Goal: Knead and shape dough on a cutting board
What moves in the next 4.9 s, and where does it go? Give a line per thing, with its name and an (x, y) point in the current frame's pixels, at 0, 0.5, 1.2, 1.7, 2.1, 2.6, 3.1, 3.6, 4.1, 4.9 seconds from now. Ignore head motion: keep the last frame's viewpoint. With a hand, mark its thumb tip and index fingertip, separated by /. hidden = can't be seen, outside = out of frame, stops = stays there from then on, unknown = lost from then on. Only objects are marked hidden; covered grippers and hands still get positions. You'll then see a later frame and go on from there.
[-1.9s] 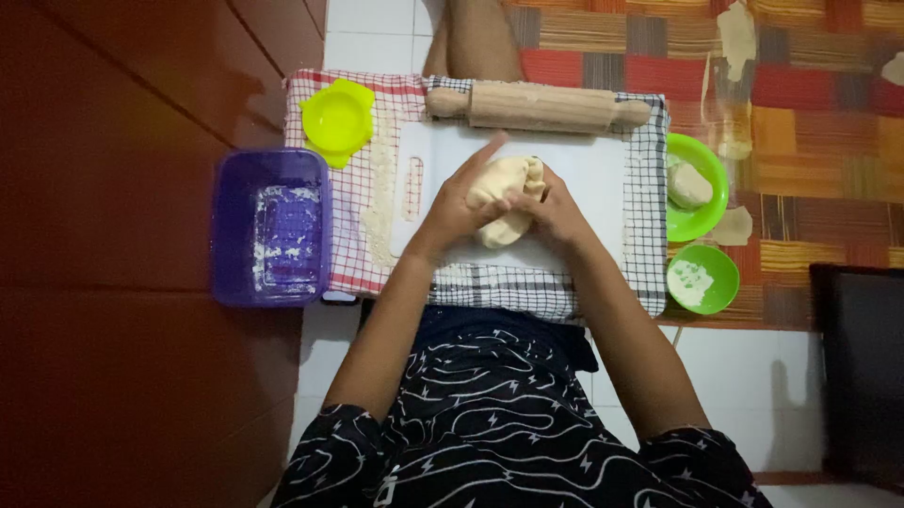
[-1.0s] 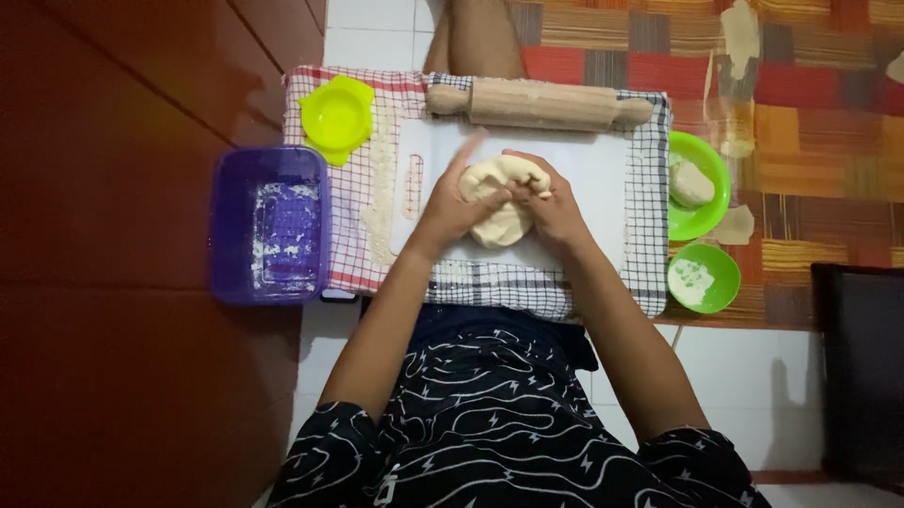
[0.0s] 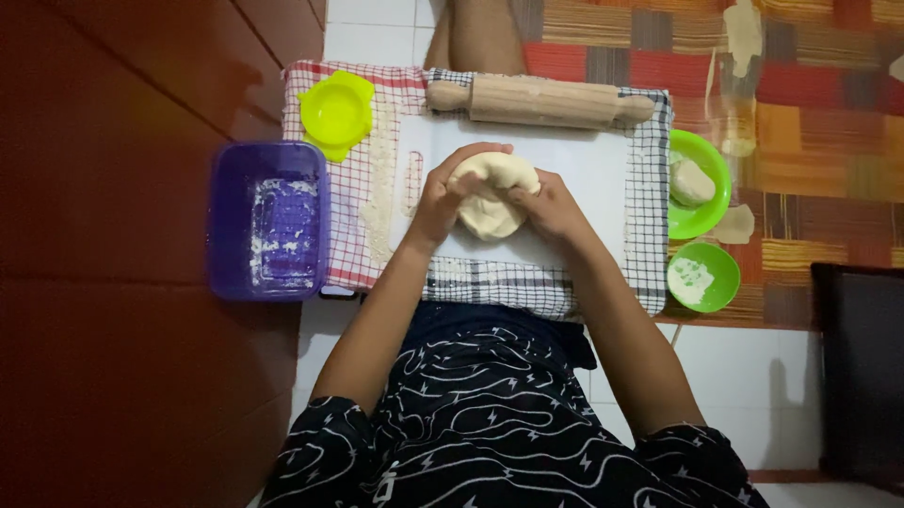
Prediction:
large pale dough ball: (493, 195) (499, 197) (507, 195) (509, 191) (507, 191) (512, 186) (510, 179) (506, 171) (505, 169) (510, 180)
left hand: (480, 169)/(498, 138) (465, 157)/(506, 148) (483, 169)/(513, 148) (504, 186)/(521, 150) (492, 181)/(500, 126) (513, 214)/(504, 148) (516, 194)/(502, 155) (513, 196)/(492, 144) stops
right hand: (503, 194)/(502, 191) (498, 185)/(494, 187) (506, 182)/(497, 177) (505, 184)/(506, 163) (510, 188)/(513, 167) (524, 185)/(524, 170) (508, 187)/(515, 145) (532, 170)/(530, 113) (524, 153)/(512, 146) (517, 164)/(523, 143)

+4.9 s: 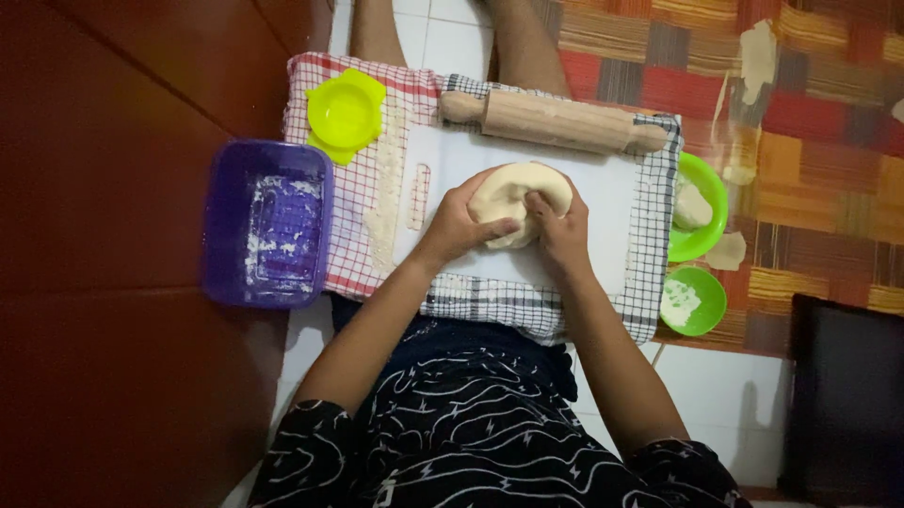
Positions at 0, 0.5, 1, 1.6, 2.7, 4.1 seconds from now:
left hand: (520, 227)/(510, 164) (521, 215)/(512, 153) (517, 214)/(509, 149) (487, 204)/(499, 156) (484, 176)/(519, 166) (504, 219)/(528, 173)
right hand: (529, 190)/(536, 168) (530, 207)/(541, 173) (515, 200)/(536, 169) (565, 190)/(518, 178) (518, 206)/(515, 186) (505, 208)/(526, 174)

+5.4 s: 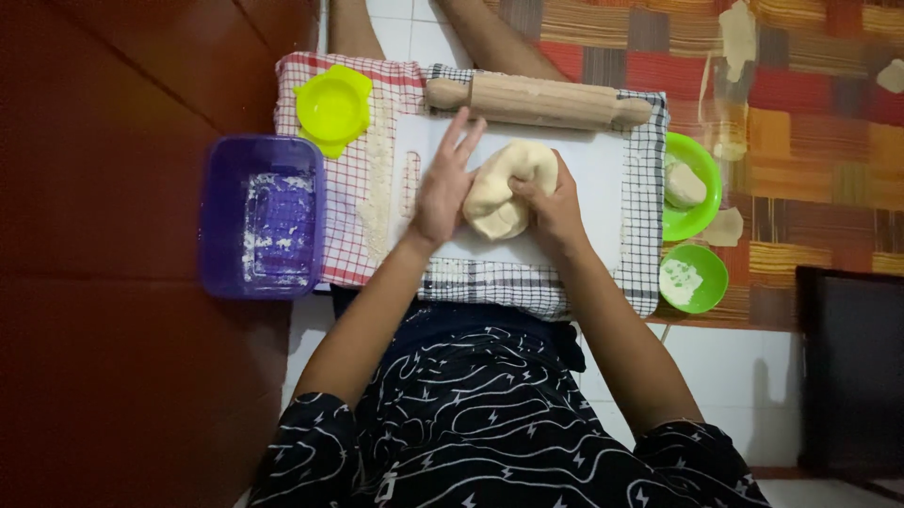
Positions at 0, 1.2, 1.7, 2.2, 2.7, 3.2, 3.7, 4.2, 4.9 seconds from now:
large pale dough ball: (508, 189) (502, 191) (509, 195) (507, 197) (511, 197) (539, 180) (504, 174) (488, 172) (497, 184)
left hand: (437, 159)/(465, 109) (499, 167)/(502, 158) (518, 188)/(510, 158) (513, 184)/(508, 154) (511, 199)/(505, 154) (482, 173)/(504, 146) (467, 157)/(494, 135) (460, 152)/(479, 139) (476, 168)/(492, 149)
right hand: (510, 181)/(526, 156) (544, 183)/(530, 128) (515, 174)/(521, 142) (539, 185)/(519, 135) (537, 180)/(509, 146) (597, 148)/(543, 137) (524, 154)/(517, 130) (489, 152)/(483, 118) (523, 163)/(488, 158)

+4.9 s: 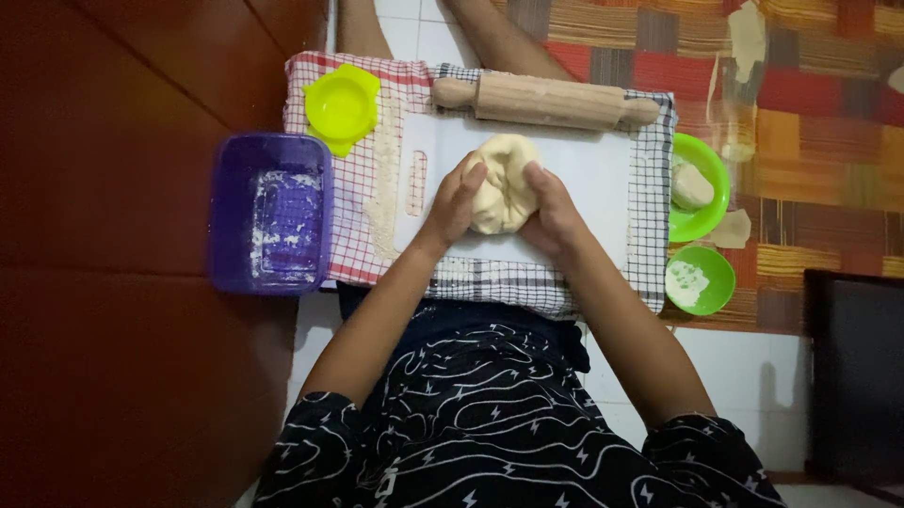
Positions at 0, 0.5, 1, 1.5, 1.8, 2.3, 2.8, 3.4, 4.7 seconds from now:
left hand: (482, 167)/(498, 149) (488, 164)/(499, 148) (519, 195)/(496, 127) (519, 182)/(494, 132) (514, 179)/(492, 126) (507, 186)/(485, 144) (492, 173)/(477, 126) (492, 167)/(482, 122) (449, 152)/(493, 122)
right hand: (529, 163)/(494, 158) (517, 170)/(509, 162) (548, 161)/(510, 150) (532, 168)/(516, 148) (541, 171)/(514, 151) (548, 165)/(519, 130) (487, 202)/(498, 174) (491, 187)/(498, 183) (484, 193)/(488, 183)

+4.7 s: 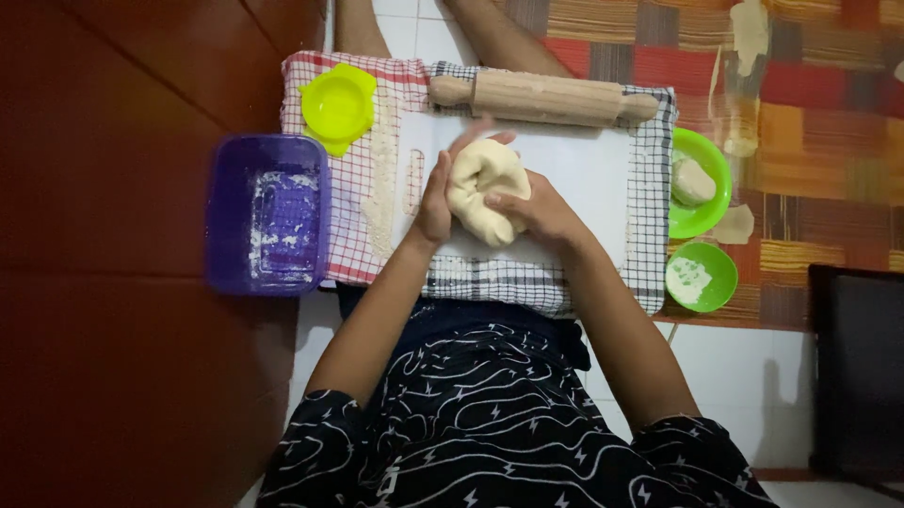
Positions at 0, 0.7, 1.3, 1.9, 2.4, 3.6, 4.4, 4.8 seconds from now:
large pale dough ball: (487, 190) (498, 195) (502, 193) (507, 179) (510, 167) stops
left hand: (444, 153)/(488, 120) (490, 168)/(514, 142) (515, 192)/(537, 155) (489, 157)/(474, 125) (512, 170)/(487, 144) (505, 167)/(479, 141) (484, 159)/(477, 138) (483, 157)/(473, 137)
right hand: (481, 193)/(485, 182) (488, 197)/(490, 179) (514, 162)/(477, 181) (507, 170)/(497, 153) (518, 167)/(506, 133) (531, 141)/(509, 130) (495, 185)/(507, 140) (507, 172)/(511, 136)

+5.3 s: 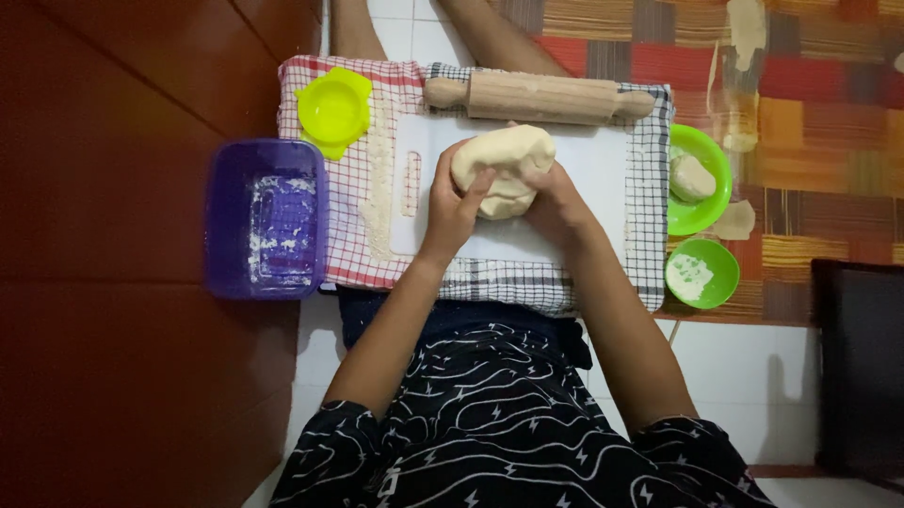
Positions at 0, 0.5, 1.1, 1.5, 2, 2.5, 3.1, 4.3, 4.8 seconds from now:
large pale dough ball: (503, 169) (507, 177) (522, 192) (527, 187) (514, 187) (511, 194) (496, 196) (525, 191) (521, 197)
left hand: (490, 171)/(469, 139) (490, 176)/(475, 141) (517, 206)/(510, 157) (485, 180)/(467, 134) (476, 168)/(484, 134) (477, 165)/(497, 140) (440, 155)/(481, 137) (428, 151)/(473, 143) (503, 164)/(508, 126)
right hand: (513, 166)/(503, 129) (578, 140)/(542, 123) (527, 209)/(524, 149) (521, 187)/(529, 156) (494, 184)/(511, 143) (480, 210)/(497, 158) (487, 229)/(498, 174) (516, 192)/(521, 156) (530, 187)/(501, 173)

